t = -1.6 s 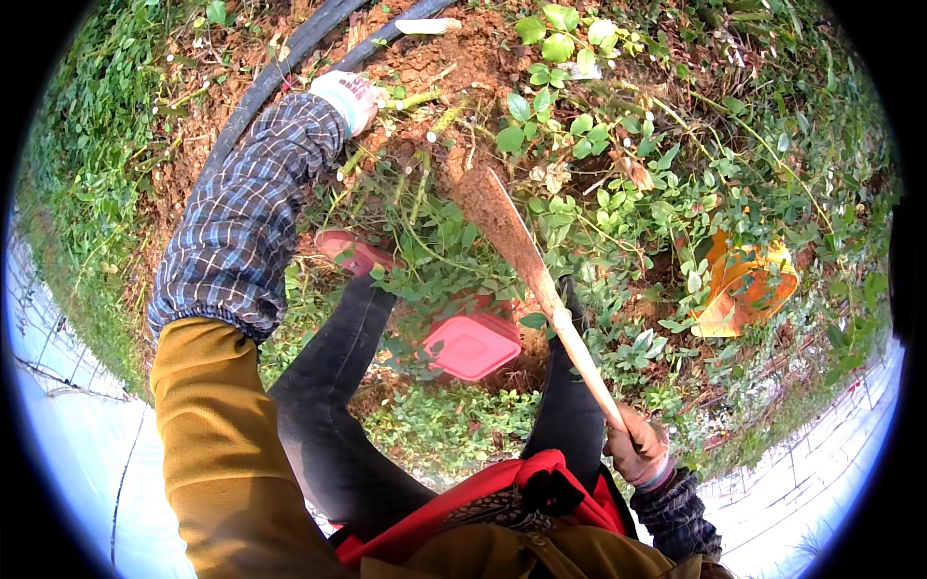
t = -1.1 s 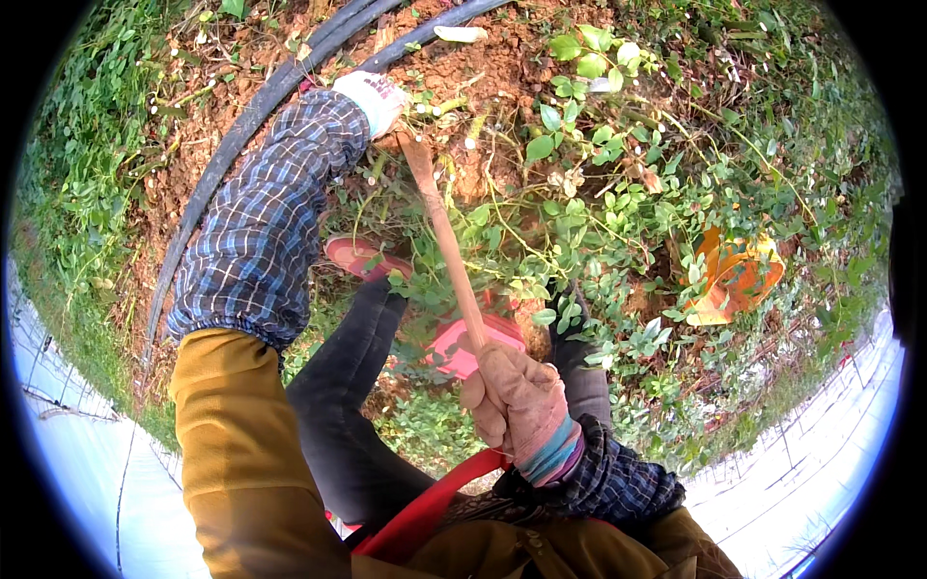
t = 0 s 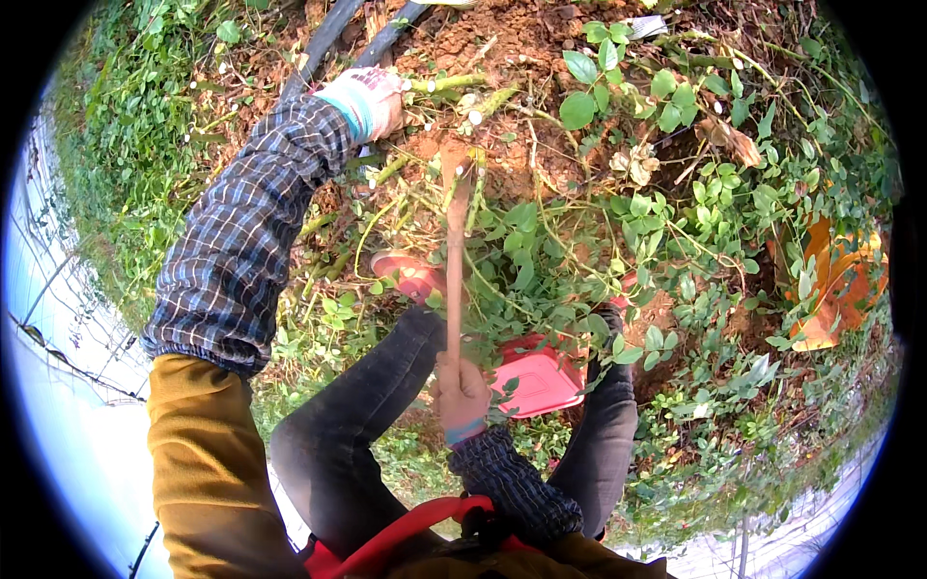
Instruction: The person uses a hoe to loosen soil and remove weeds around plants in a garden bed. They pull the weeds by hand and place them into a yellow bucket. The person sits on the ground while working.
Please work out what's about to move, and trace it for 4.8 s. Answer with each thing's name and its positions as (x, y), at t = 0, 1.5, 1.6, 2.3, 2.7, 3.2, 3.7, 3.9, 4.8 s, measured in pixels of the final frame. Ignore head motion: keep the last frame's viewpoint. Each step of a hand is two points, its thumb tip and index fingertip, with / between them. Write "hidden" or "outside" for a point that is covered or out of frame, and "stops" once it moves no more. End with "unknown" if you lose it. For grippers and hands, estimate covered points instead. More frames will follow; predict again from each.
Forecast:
small wooden-handled hoe: (455, 261) (493, 260) (491, 257) (487, 269) (478, 247) (499, 239) (493, 256) stops
handful of green weeds: hidden hidden hidden (439, 118) (445, 123) (378, 109) (366, 399) (546, 366) (545, 330)
left hand: (393, 109)/(382, 105) (397, 121)/(394, 103) (391, 126)/(386, 106) (412, 117)/(453, 83) (427, 125)/(426, 113) (341, 102)/(348, 86) (416, 401)/(426, 395) (543, 398)/(543, 389) (542, 336)/(540, 312)
right hand: (446, 363)/(439, 364) (504, 346)/(501, 346) (504, 340)/(501, 340) (485, 370)/(477, 371) (478, 335)/(478, 324) (496, 281)/(490, 298) (548, 224)/(553, 190) (534, 156)/(548, 108) (540, 135)/(547, 150)

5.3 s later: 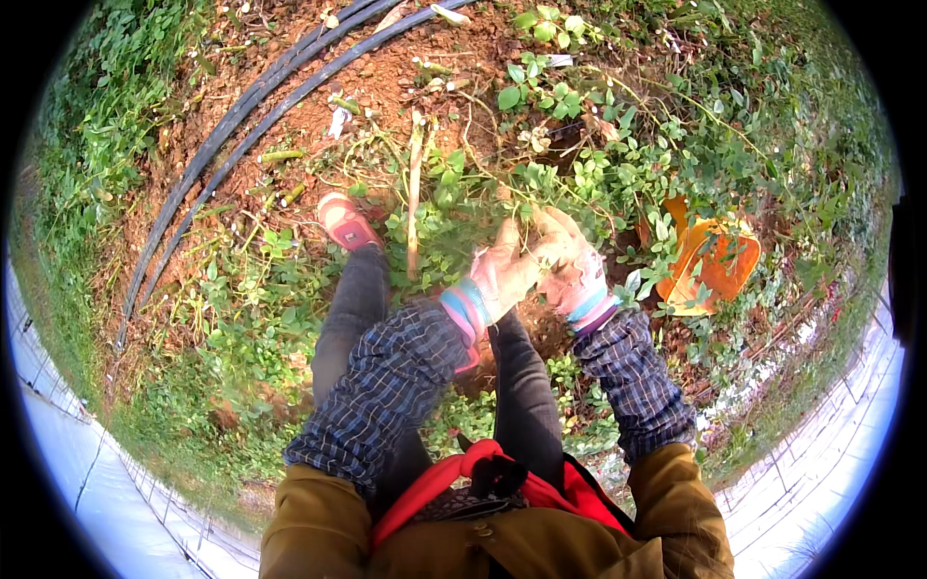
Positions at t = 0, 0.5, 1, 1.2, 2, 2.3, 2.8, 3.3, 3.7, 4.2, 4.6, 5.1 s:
small wooden-handled hoe: (414, 195) (414, 195) (414, 195) (414, 195) (416, 195) (520, 268) (696, 348) (737, 327) (704, 278) (725, 259) (705, 274) (698, 300)
handful of green weeds: (530, 232) (804, 362) hidden hidden hidden hidden hidden hidden hidden hidden hidden hidden
left hand: (551, 254)/(537, 224) (611, 286)/(603, 257) (548, 299)/(530, 287) (430, 240)/(426, 233) (433, 226)/(424, 211) (414, 205)/(408, 191) (655, 360)/(643, 326) (739, 329)/(729, 310) (695, 286)/(685, 274) (720, 257)/(707, 246) (704, 266)/(688, 255) (685, 310)/(676, 301)
right hand: (526, 266)/(536, 214) (801, 362)/(806, 351) (615, 280)/(619, 259) (439, 247)/(437, 243) (427, 308)/(423, 315) (487, 328)/(469, 339) (637, 411)/(623, 404) (715, 335)/(703, 334) (719, 285)/(710, 295) (753, 323)/(751, 318) (754, 290)/(750, 292) (725, 262)/(723, 263)

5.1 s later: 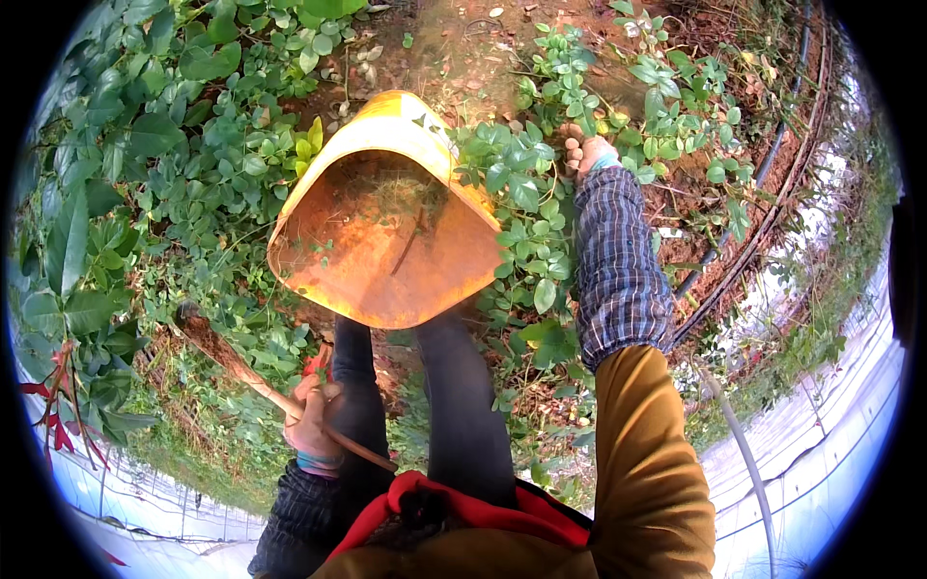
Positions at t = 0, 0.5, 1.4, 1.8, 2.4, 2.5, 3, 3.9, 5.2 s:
small wooden-handled hoe: (275, 397) (271, 456) (288, 419) (265, 454) (253, 483) (251, 480) (223, 448) (203, 438) (235, 388)
thin weed sprig: hidden hidden hidden (460, 321) (411, 356) hidden hidden hidden hidden
left hand: (309, 391)/(309, 377) (309, 434)/(307, 418) (324, 409)/(326, 399) (292, 434)/(293, 419) (271, 461)/(272, 449) (281, 457)/(285, 445) (288, 430)/(292, 409) (243, 452)/(245, 442) (271, 476)/(273, 466)
right hand: (568, 121)/(565, 128) (561, 232)/(551, 229) (569, 127)/(577, 123) (469, 346)/(480, 347) (408, 379)/(424, 353) (436, 354)/(450, 314) (334, 461)/(338, 456) (264, 440)/(260, 423) (289, 379)/(300, 361)

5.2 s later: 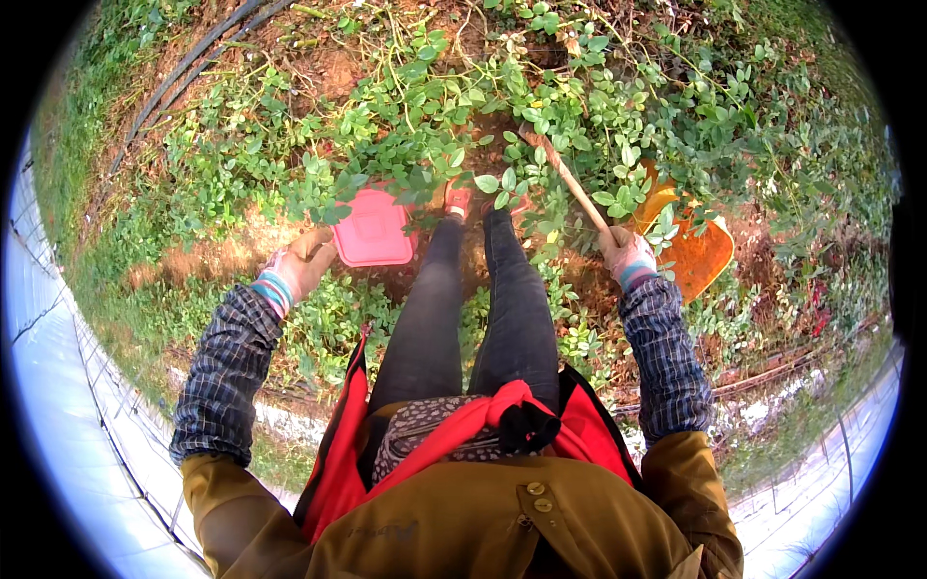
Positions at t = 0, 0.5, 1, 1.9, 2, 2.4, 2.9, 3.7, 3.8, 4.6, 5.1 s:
small wooden-handled hoe: (568, 179) (488, 182) (586, 175) (582, 200) (585, 207) (553, 202) (523, 144) (544, 156) (548, 169) (364, 124) (399, 89)
left hand: (332, 249)/(328, 237) (340, 237)/(337, 225) (338, 266)/(339, 255) (259, 278)/(262, 265) (259, 275)/(262, 261) (265, 269)/(265, 257) (202, 333)/(192, 309) (334, 181)/(325, 152) (364, 160)/(359, 136) (300, 83)/(309, 82) (314, 71)/(310, 56)
right hand: (602, 236)/(607, 235) (542, 222)/(552, 219) (610, 219)/(614, 222) (603, 260)/(606, 258) (606, 270)/(608, 269) (601, 283)/(602, 266) (556, 168)/(562, 168) (567, 210)/(569, 204) (574, 229)/(577, 225) (405, 189)/(409, 175) (430, 147)/(436, 134)

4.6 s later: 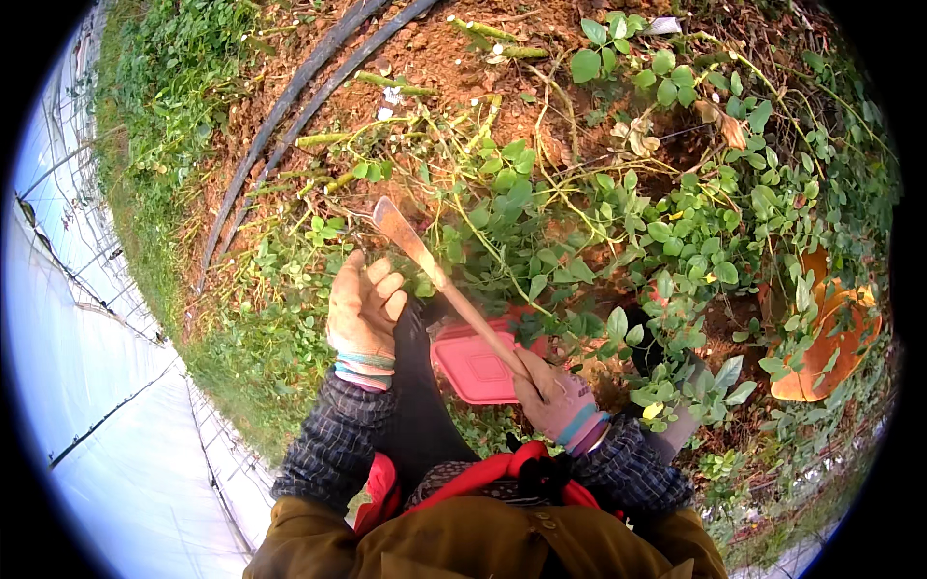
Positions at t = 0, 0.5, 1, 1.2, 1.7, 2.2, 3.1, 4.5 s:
small wooden-handled hoe: (452, 294) (486, 228) (465, 246) (471, 253) (481, 276) (432, 276) (379, 228) (431, 257)
small pinch of weed leaves: hidden hidden hidden hidden (316, 183) (279, 191) (261, 195) (229, 295)
left hand: (343, 270)/(358, 253) (367, 217)/(355, 196) (291, 231)/(282, 219) (372, 204)/(354, 174) (324, 178)/(327, 178) (264, 187)/(271, 181) (250, 181)/(258, 167) (223, 283)/(205, 269)
right hand: (524, 379)/(525, 355) (548, 311)/(551, 285) (525, 324)/(525, 304) (516, 331)/(517, 313) (524, 355)/(526, 332) (480, 341)/(481, 316) (400, 277)/(398, 269) (474, 300)/(471, 292)

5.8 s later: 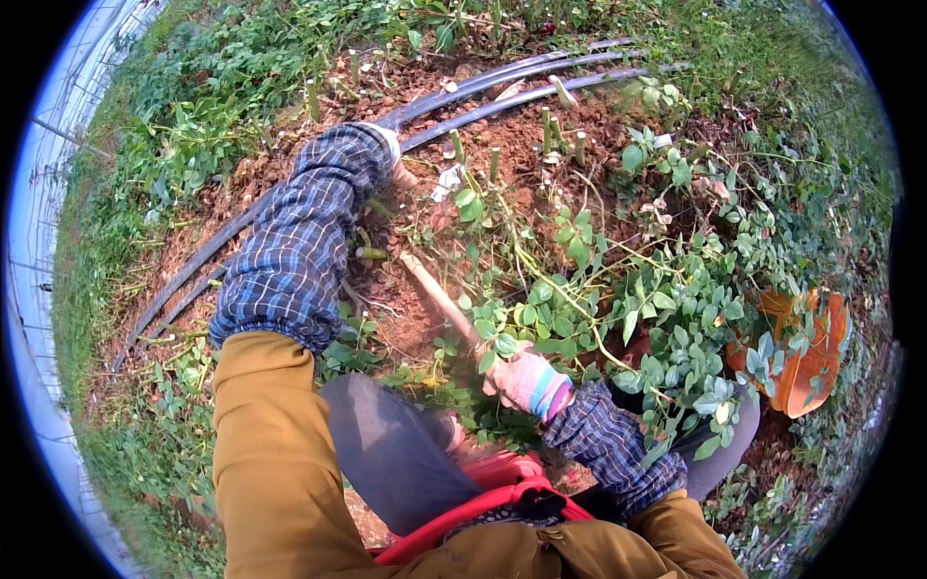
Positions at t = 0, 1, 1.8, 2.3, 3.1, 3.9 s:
small wooden-handled hoe: (439, 297) (477, 337) (472, 342) (452, 321) (445, 310) (444, 328)
left hand: (413, 176)/(381, 146) (433, 177)/(408, 152) (423, 172)/(403, 146) (406, 168)/(399, 162) (403, 182)/(391, 168) (393, 213)/(392, 211)
right hand: (480, 362)/(486, 374) (527, 413)/(516, 399) (518, 423)/(499, 410) (502, 404)/(484, 391) (469, 365)/(461, 383) (480, 397)/(467, 387)

